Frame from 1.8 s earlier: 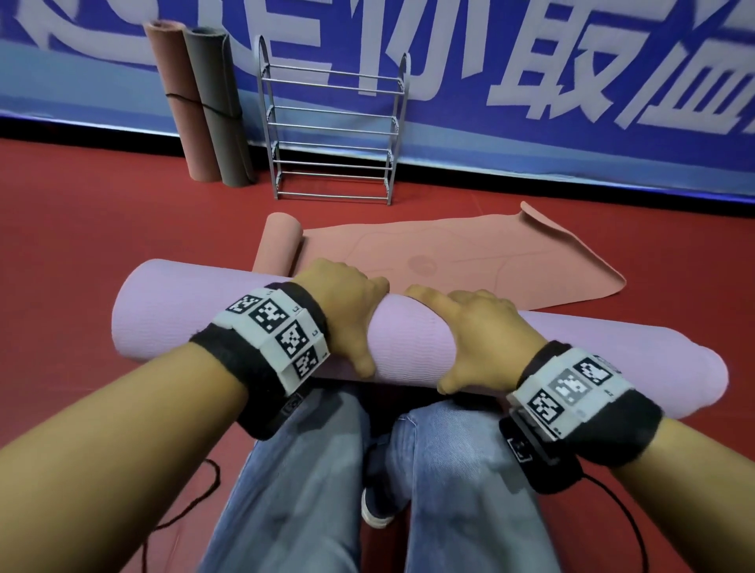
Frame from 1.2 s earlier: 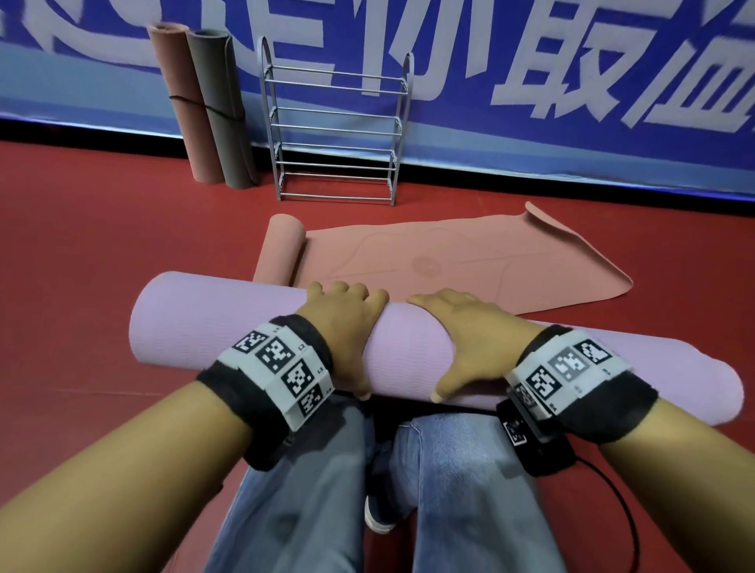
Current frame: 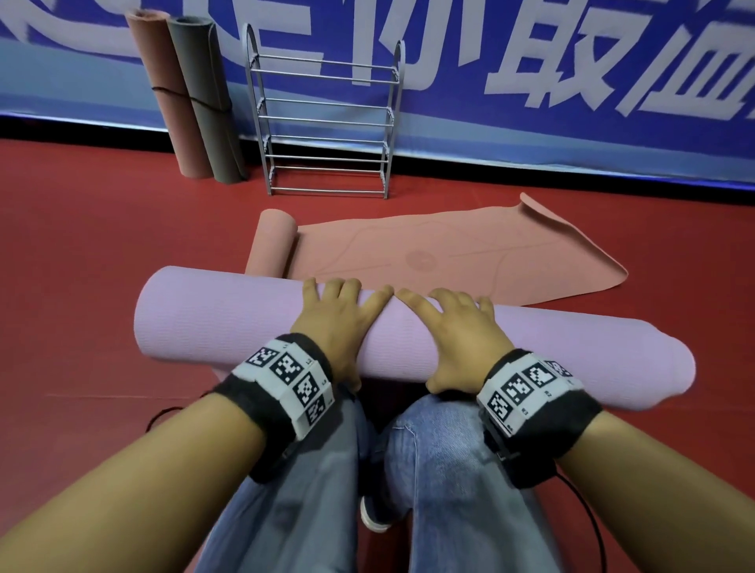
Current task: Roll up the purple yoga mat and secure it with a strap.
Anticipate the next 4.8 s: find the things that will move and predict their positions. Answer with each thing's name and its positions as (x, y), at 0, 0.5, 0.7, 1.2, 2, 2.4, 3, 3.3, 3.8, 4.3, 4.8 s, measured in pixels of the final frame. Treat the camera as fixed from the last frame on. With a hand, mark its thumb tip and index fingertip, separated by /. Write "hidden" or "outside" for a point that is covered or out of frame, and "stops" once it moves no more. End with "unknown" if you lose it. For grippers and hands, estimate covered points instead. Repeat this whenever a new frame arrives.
purple yoga mat: (407, 337) (418, 345) (414, 360) (410, 344) (406, 334) (412, 341) (416, 368) (415, 353) (414, 341) stops
left hand: (358, 390)/(385, 286) (365, 386)/(390, 302) (364, 406)/(394, 302) (362, 394)/(386, 301) (361, 385)/(375, 290) (367, 384)/(379, 303) (363, 426)/(383, 315) (372, 388)/(389, 317) (362, 392)/(377, 291) (360, 396)/(378, 286) (371, 388)/(383, 296)
right hand: (428, 387)/(401, 287) (460, 398)/(408, 286) (453, 417)/(399, 306) (425, 409)/(404, 288) (421, 397)/(391, 282) (432, 395)/(400, 285) (431, 430)/(389, 303) (420, 422)/(396, 290) (414, 400)/(393, 282) (416, 395)/(400, 282) (447, 397)/(400, 288)

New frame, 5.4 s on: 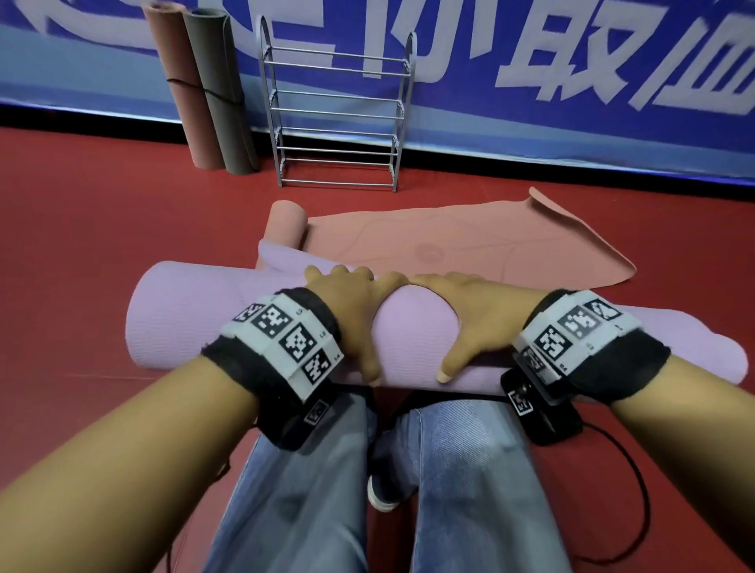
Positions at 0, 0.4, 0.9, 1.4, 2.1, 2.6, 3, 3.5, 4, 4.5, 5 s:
purple yoga mat: (422, 337) (424, 328) (423, 320) (426, 319) (424, 321) (425, 322) (427, 319) (420, 328) (415, 320) stops
left hand: (372, 384)/(404, 287) (382, 373)/(407, 274) (381, 367)/(400, 279) (369, 352)/(401, 280) (368, 372)/(399, 268) (369, 369)/(397, 265) (381, 355)/(407, 269) (370, 367)/(382, 281) (362, 366)/(382, 268) (364, 371)/(385, 260) (370, 358)/(389, 270)
right hand: (437, 386)/(403, 281) (448, 388)/(418, 270) (435, 383)/(423, 267) (433, 373)/(418, 267) (430, 375)/(414, 265) (433, 376)/(415, 267) (454, 376)/(423, 261) (426, 392)/(406, 271) (423, 380)/(403, 264) (422, 370)/(403, 261) (438, 372)/(417, 265)

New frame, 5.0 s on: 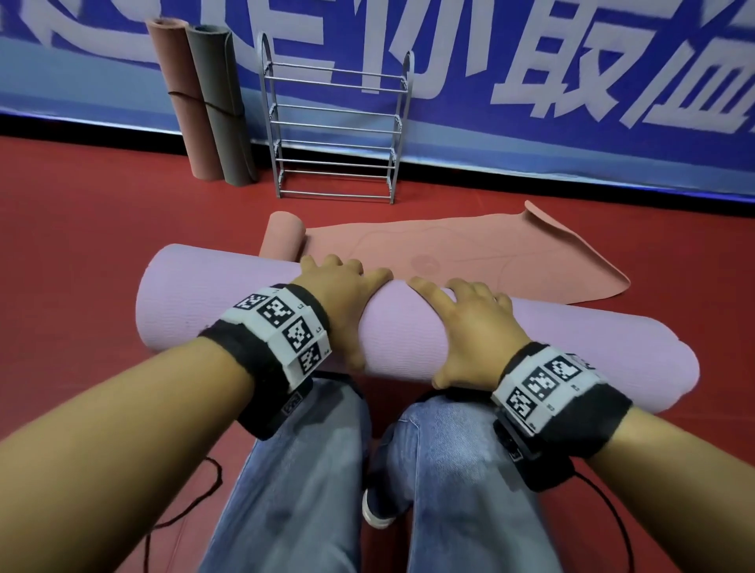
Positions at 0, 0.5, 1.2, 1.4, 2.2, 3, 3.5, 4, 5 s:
purple yoga mat: (409, 331) (426, 350) (421, 335) (422, 333) (431, 325) (437, 258) (399, 227) (400, 238) (406, 258)
left hand: (366, 371)/(386, 283) (357, 398)/(401, 289) (358, 381)/(385, 276) (362, 368)/(385, 272) (375, 341)/(357, 317) (420, 241)/(386, 233) (415, 209)/(359, 185) (408, 260)/(363, 209) (405, 149)/(415, 170)
right hand: (434, 386)/(413, 278) (440, 401)/(406, 284) (420, 394)/(402, 277) (422, 391)/(399, 274) (434, 371)/(414, 271) (455, 319)/(473, 230) (408, 304)/(443, 227) (401, 309)/(432, 245) (413, 317)/(429, 256)

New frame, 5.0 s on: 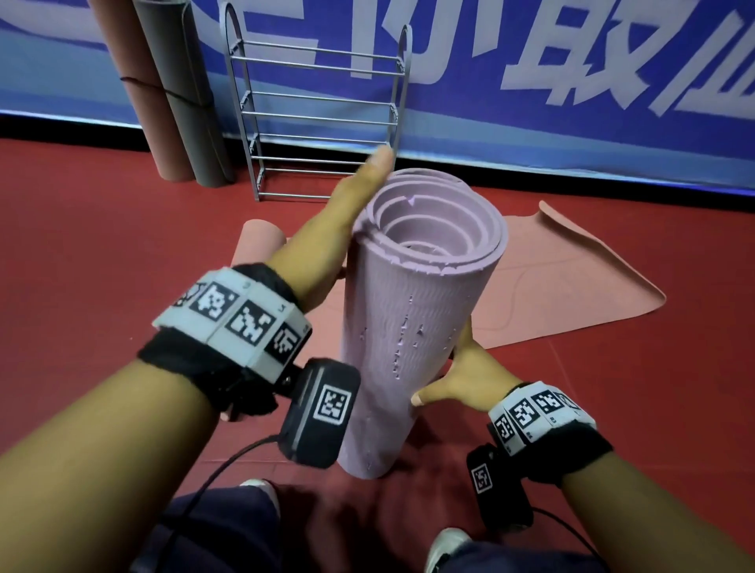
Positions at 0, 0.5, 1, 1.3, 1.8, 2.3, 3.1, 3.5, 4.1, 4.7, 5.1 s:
purple yoga mat: (403, 325) (399, 326) (407, 324) (408, 326) (401, 323) (402, 327) (410, 331) (405, 337) (399, 323) (419, 325) (416, 328)
left hand: (401, 155)/(417, 187) (372, 217)/(389, 191) (386, 206)/(391, 162) (390, 206)/(403, 167) (415, 218)/(386, 179) (453, 219)/(418, 178) (444, 220)/(394, 217) (403, 247)/(386, 207) (406, 229)/(377, 209) (436, 226)/(400, 226) (415, 231)/(396, 230)
right hand: (416, 401)/(438, 307) (470, 239)/(485, 223) (498, 235)/(475, 212) (491, 205)/(487, 235) (441, 193)/(444, 228) (453, 208)/(458, 231) (458, 228)/(450, 217) (447, 200)/(440, 231) (429, 218)/(434, 190) (440, 223)/(454, 203) (443, 243)/(421, 233)

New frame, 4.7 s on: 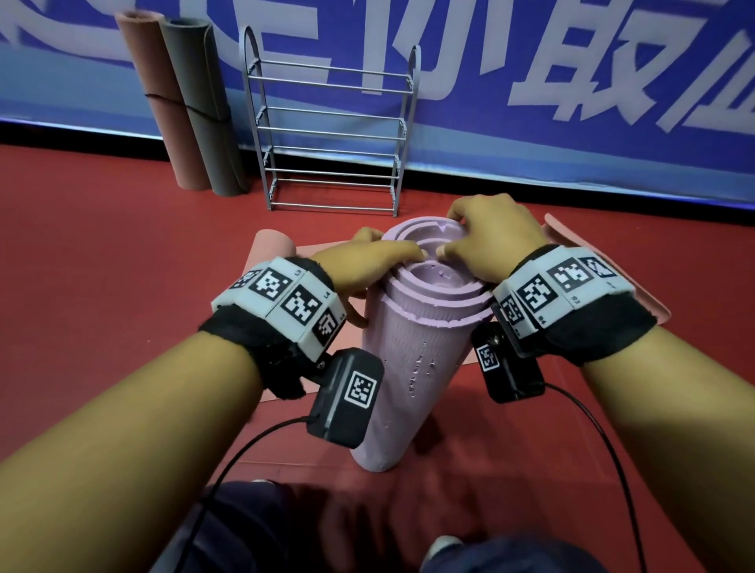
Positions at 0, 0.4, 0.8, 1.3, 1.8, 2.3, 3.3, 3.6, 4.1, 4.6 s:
purple yoga mat: (413, 343) (410, 346) (411, 346) (409, 348) (420, 348) (413, 349) (409, 348) (402, 351) (407, 317) (432, 284)
left hand: (428, 255)/(398, 251) (410, 258)/(395, 254) (407, 264)/(398, 255) (409, 257)/(393, 252) (423, 265)/(405, 256) (411, 266)/(400, 257) (407, 266)/(396, 255) (423, 269)/(385, 268) (394, 252)/(387, 236) (420, 254)/(404, 236)
right hand: (434, 249)/(448, 231) (436, 268)/(416, 259) (427, 272)/(398, 264) (436, 284)/(456, 303) (434, 277)/(437, 296) (418, 278)/(435, 299) (448, 275)/(452, 231) (425, 240)/(416, 260) (418, 224)/(424, 243) (453, 248)/(447, 245)

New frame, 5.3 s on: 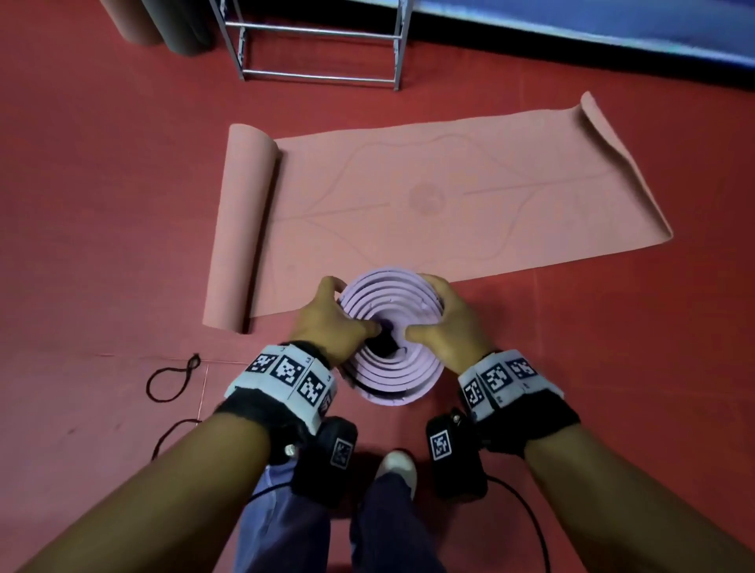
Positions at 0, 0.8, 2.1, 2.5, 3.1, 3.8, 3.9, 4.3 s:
purple yoga mat: (390, 334) (381, 306) (367, 327) (360, 324) (320, 311) (223, 218) (215, 213) (205, 201)
left hand: (383, 320)/(351, 291) (390, 305)/(351, 268) (357, 321)/(312, 262) (343, 312)/(333, 283) (298, 298)/(282, 271) (155, 224)/(160, 188) (155, 217)/(157, 177) (148, 199)/(141, 168)
right hand: (404, 333)/(415, 280) (392, 288)/(417, 248) (401, 268)/(409, 290) (361, 321)/(389, 295) (345, 300)/(340, 252) (256, 210)/(277, 170) (245, 207)/(272, 172) (233, 183)/(262, 155)

